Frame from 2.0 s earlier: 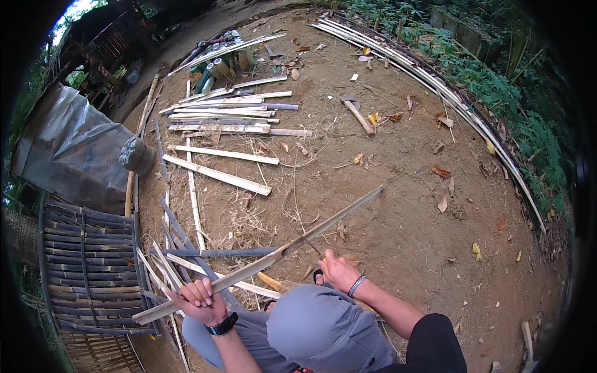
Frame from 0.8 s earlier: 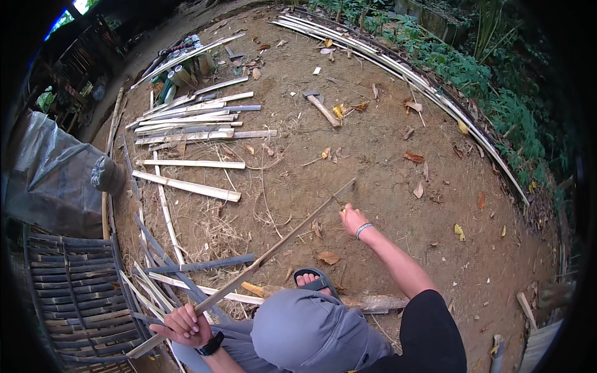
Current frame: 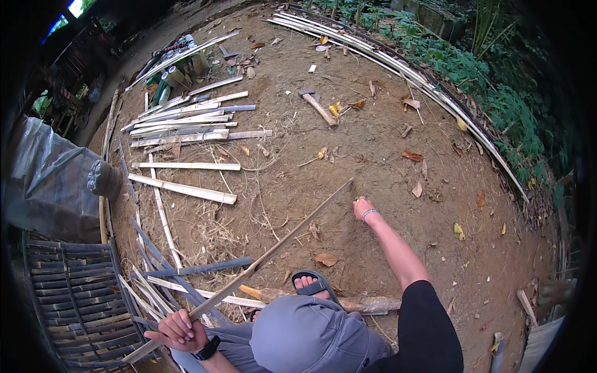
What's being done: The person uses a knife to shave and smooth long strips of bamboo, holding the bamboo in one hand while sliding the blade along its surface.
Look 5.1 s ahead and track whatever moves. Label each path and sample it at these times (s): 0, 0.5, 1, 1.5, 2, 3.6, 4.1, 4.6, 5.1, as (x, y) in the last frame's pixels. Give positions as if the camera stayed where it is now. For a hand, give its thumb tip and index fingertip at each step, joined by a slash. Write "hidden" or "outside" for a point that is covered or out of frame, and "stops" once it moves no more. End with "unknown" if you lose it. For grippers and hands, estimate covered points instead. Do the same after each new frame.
knife with yellow handle: (355, 194) (331, 206) (275, 266) (308, 245) (312, 245) (354, 199) (347, 190) (331, 201) (266, 199)
narrow bamboo strip: (253, 268) (243, 275) (244, 274) (244, 281) (247, 280) (251, 274) (148, 297) (185, 316) (162, 290)
left hand: (143, 333)/(178, 344) (143, 341)/(181, 348) (150, 346)/(181, 345) (160, 354)/(186, 351) (168, 351)/(188, 352) (171, 348)/(190, 349) outside (207, 363)/(203, 345) (160, 353)/(167, 341)
right hand: (349, 204)/(356, 203) (332, 218)/(339, 217) (294, 272)/(303, 265) (305, 261)/(314, 254) (317, 253)/(326, 248) (351, 208)/(358, 206) (344, 208)/(347, 213) (335, 220)/(341, 219) (275, 217)/(279, 207)

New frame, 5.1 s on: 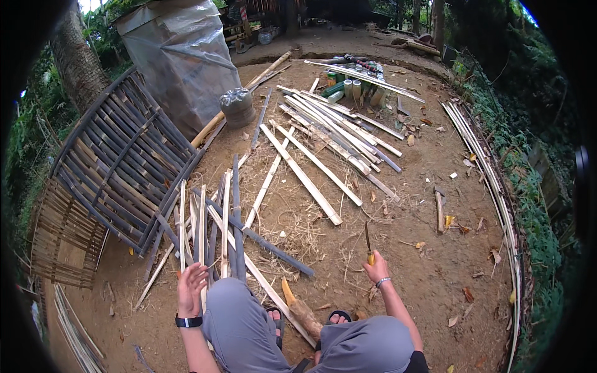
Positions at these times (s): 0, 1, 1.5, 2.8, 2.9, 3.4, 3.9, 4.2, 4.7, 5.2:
knife with yellow handle: (368, 245) (354, 197) (348, 187) (409, 276) (398, 291) (347, 283) (386, 275) (387, 277) (345, 285) (369, 280)
wide pale bamboo strip: (300, 173) (305, 170) (313, 177) (300, 248) (304, 273) (312, 270) (314, 275) (315, 275) (314, 265) (309, 270)
left hand: (185, 269)/(199, 266) (253, 284)/(247, 268) (298, 290)/(270, 257) (175, 257)/(203, 270) (207, 260)/(232, 274) (229, 260)/(246, 263) (230, 263)/(246, 267) (231, 262)/(247, 267) (240, 250)/(251, 261) (211, 272)/(232, 247)
right hand: (363, 262)/(372, 258) (348, 218)/(355, 204) (367, 213)/(381, 191) (395, 293)/(396, 294) (388, 304)/(392, 304) (348, 299)/(356, 298) (377, 291)/(383, 293) (380, 291)/(386, 292) (346, 299)/(354, 298) (362, 296)/(371, 291)

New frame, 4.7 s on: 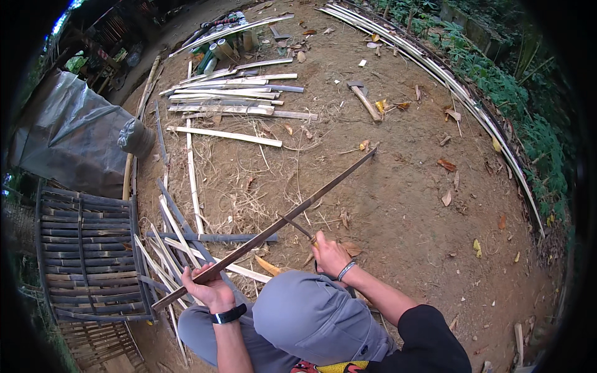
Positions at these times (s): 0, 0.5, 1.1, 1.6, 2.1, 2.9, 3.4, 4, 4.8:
knife with yellow handle: (304, 232) (317, 217) (330, 199) (316, 217) (352, 183) (335, 218) (351, 209) (307, 226) (367, 192)
wide pale bamboo strip: (271, 230) (263, 241) (271, 239) (269, 239) (276, 231) (275, 254) (272, 256) (266, 249) (271, 249)
left hand: (181, 269)/(197, 272) (157, 309)/(162, 275) (159, 299)/(178, 290) (156, 302)/(175, 292) (156, 291)/(177, 285) (136, 329)/(156, 326) (130, 325)/(147, 325) (129, 308)/(144, 309) (136, 307)/(151, 307)
right hand: (314, 245)/(322, 239) (320, 237)/(327, 225) (343, 218)/(346, 211) (332, 235)/(331, 228) (362, 196)/(363, 190) (349, 233)/(352, 228) (355, 224)/(360, 220) (319, 241)/(327, 233) (363, 205)/(368, 202)

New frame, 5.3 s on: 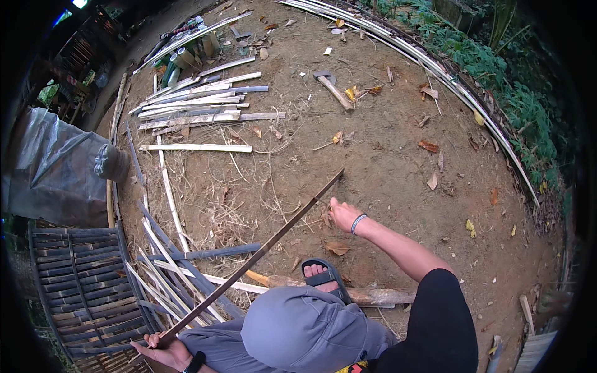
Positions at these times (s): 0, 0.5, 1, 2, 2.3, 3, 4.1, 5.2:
knife with yellow handle: (326, 204) (342, 184) (345, 188) (310, 213) (308, 231) (323, 207) (325, 202) (357, 189)
wide pale bamboo strip: (248, 265) (246, 266) (247, 267) (202, 296) (223, 284) (233, 279) (236, 271) (239, 265)
left hand: (131, 344)/(144, 341) (132, 346)/(144, 341) (131, 343)/(144, 340) (126, 355)/(128, 334) (132, 354)/(142, 344) (133, 357)/(150, 354) (130, 349)/(147, 349) (126, 341)/(142, 339)
right hand: (334, 211)/(341, 206) (342, 194)/(348, 189) (346, 200)/(353, 196) (319, 231)/(328, 220) (312, 238)/(322, 230) (327, 220)/(333, 215) (336, 212)/(340, 207) (366, 197)/(374, 191)

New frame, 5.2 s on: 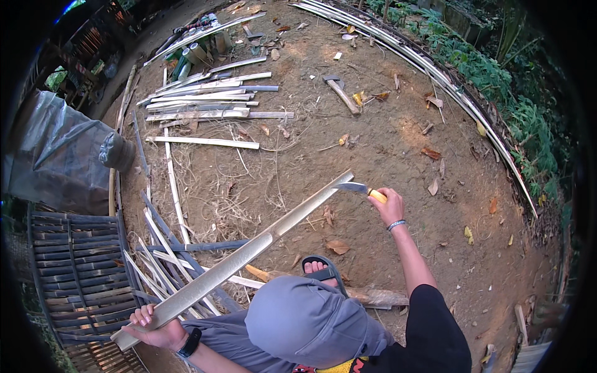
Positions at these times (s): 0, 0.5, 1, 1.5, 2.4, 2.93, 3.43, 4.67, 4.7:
knife with yellow handle: (361, 190) (352, 197) (375, 191) (353, 199) (370, 186) (320, 212) (344, 204) (320, 213) (318, 216)
wide pale bamboo strip: (243, 256) (242, 255) (244, 254) (241, 257) (237, 261) (236, 266) (247, 259) stops
left hand: (122, 326)/(139, 325) (123, 325)/(139, 324) (124, 322)/(140, 321) (127, 323)/(141, 321) (127, 326)/(142, 324) (128, 323)/(142, 320) (131, 318)/(145, 319) stops
right hand: (370, 198)/(377, 193) (365, 200)/(373, 197) (382, 200)/(389, 198) (362, 210)/(368, 205) (376, 197)/(379, 200) (326, 229)/(335, 229) (332, 220)/(338, 225) (317, 233)/(325, 229) (318, 232)/(327, 228)

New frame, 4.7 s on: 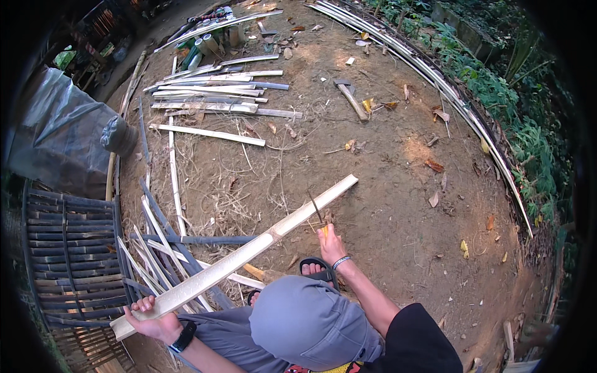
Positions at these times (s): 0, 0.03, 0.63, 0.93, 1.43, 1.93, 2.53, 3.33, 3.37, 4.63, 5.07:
knife with yellow handle: (319, 216) (317, 219) (312, 223) (304, 229) (321, 219) (343, 200) (333, 204) (342, 200) (335, 203) (307, 227) (319, 215)
wide pale bamboo strip: (243, 255) (242, 256) (243, 255) (243, 253) (245, 255) (246, 251) (245, 252) (247, 251) (244, 252) (212, 275) (229, 264)
right hand: (314, 236)/(323, 233) (316, 235)/(324, 232) (314, 237)/(322, 233) (309, 241)/(316, 239) (320, 229)/(327, 226) (339, 210)/(347, 212) (333, 217)/(341, 216) (341, 209)/(347, 212) (335, 215)/(341, 216) (312, 234)/(319, 235) (317, 229)/(325, 229)

